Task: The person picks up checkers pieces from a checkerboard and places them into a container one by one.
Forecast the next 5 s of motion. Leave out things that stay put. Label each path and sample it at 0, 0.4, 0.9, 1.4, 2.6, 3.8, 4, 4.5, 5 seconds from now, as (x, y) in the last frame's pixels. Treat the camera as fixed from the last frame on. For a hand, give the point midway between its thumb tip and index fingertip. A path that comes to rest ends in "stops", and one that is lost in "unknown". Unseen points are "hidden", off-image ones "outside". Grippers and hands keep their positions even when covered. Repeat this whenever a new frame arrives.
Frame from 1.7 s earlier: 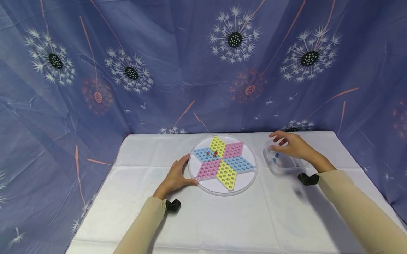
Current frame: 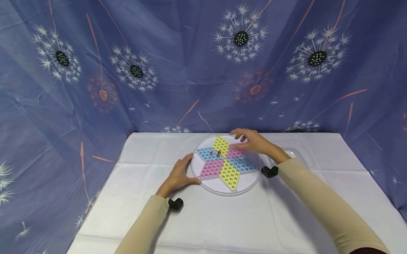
red glass marble: (219, 152) (219, 152) (219, 152) (219, 152) (219, 153) (220, 142) (221, 141) (234, 138) (256, 138)
right hand: (235, 141) (228, 144) (222, 151) (222, 154) (223, 154) (223, 144) (225, 144) (238, 141) (260, 140)

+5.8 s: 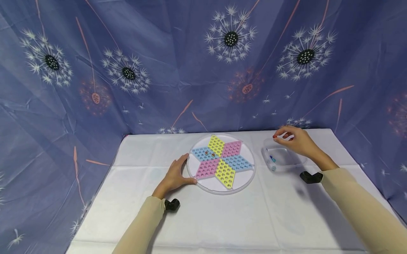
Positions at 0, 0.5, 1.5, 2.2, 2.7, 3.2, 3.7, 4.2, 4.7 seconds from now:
red glass marble: (275, 137) (276, 138) (271, 148) (273, 157) stops
right hand: (278, 139) (280, 141) (275, 150) (275, 148) (275, 148) (274, 146) (267, 140) (257, 138) (247, 136)

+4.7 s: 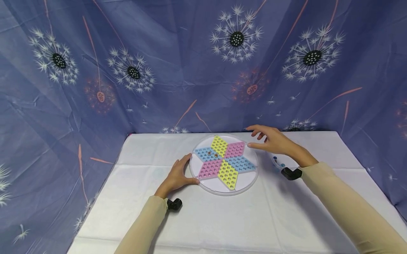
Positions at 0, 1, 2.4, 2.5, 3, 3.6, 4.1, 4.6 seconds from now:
right hand: (251, 138) (226, 145) (219, 157) stops

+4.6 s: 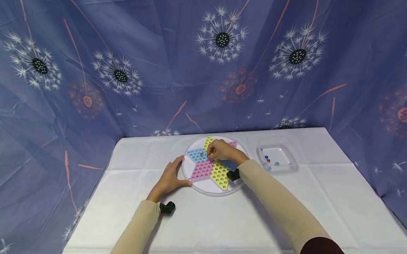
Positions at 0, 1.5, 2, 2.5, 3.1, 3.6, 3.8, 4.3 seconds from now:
clear pinkish glass marble: (209, 157) (209, 137) (226, 135) (250, 136) (268, 137) (269, 137) (269, 139) (266, 147)
right hand: (211, 158) (212, 139) (230, 138) (254, 138) (272, 139) (274, 139) (274, 140) (270, 148)

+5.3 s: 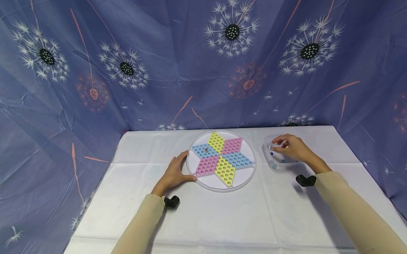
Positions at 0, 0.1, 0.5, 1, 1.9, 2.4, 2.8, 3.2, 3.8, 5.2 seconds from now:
right hand: (276, 146) (277, 146) (277, 146) (277, 145) (272, 137) (254, 132) (233, 131) (220, 135) (210, 143) (209, 153)

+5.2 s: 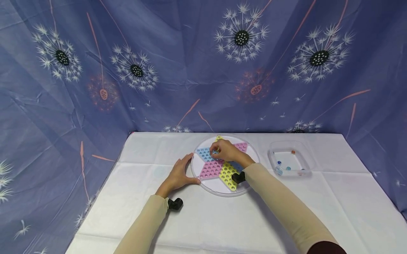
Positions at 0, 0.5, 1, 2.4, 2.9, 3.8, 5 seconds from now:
clear amber glass marble: (212, 154) (212, 154) (211, 154) (211, 153) (209, 148) (209, 146) (224, 143)
right hand: (214, 156) (214, 156) (214, 156) (214, 156) (213, 151) (212, 148) (228, 146)

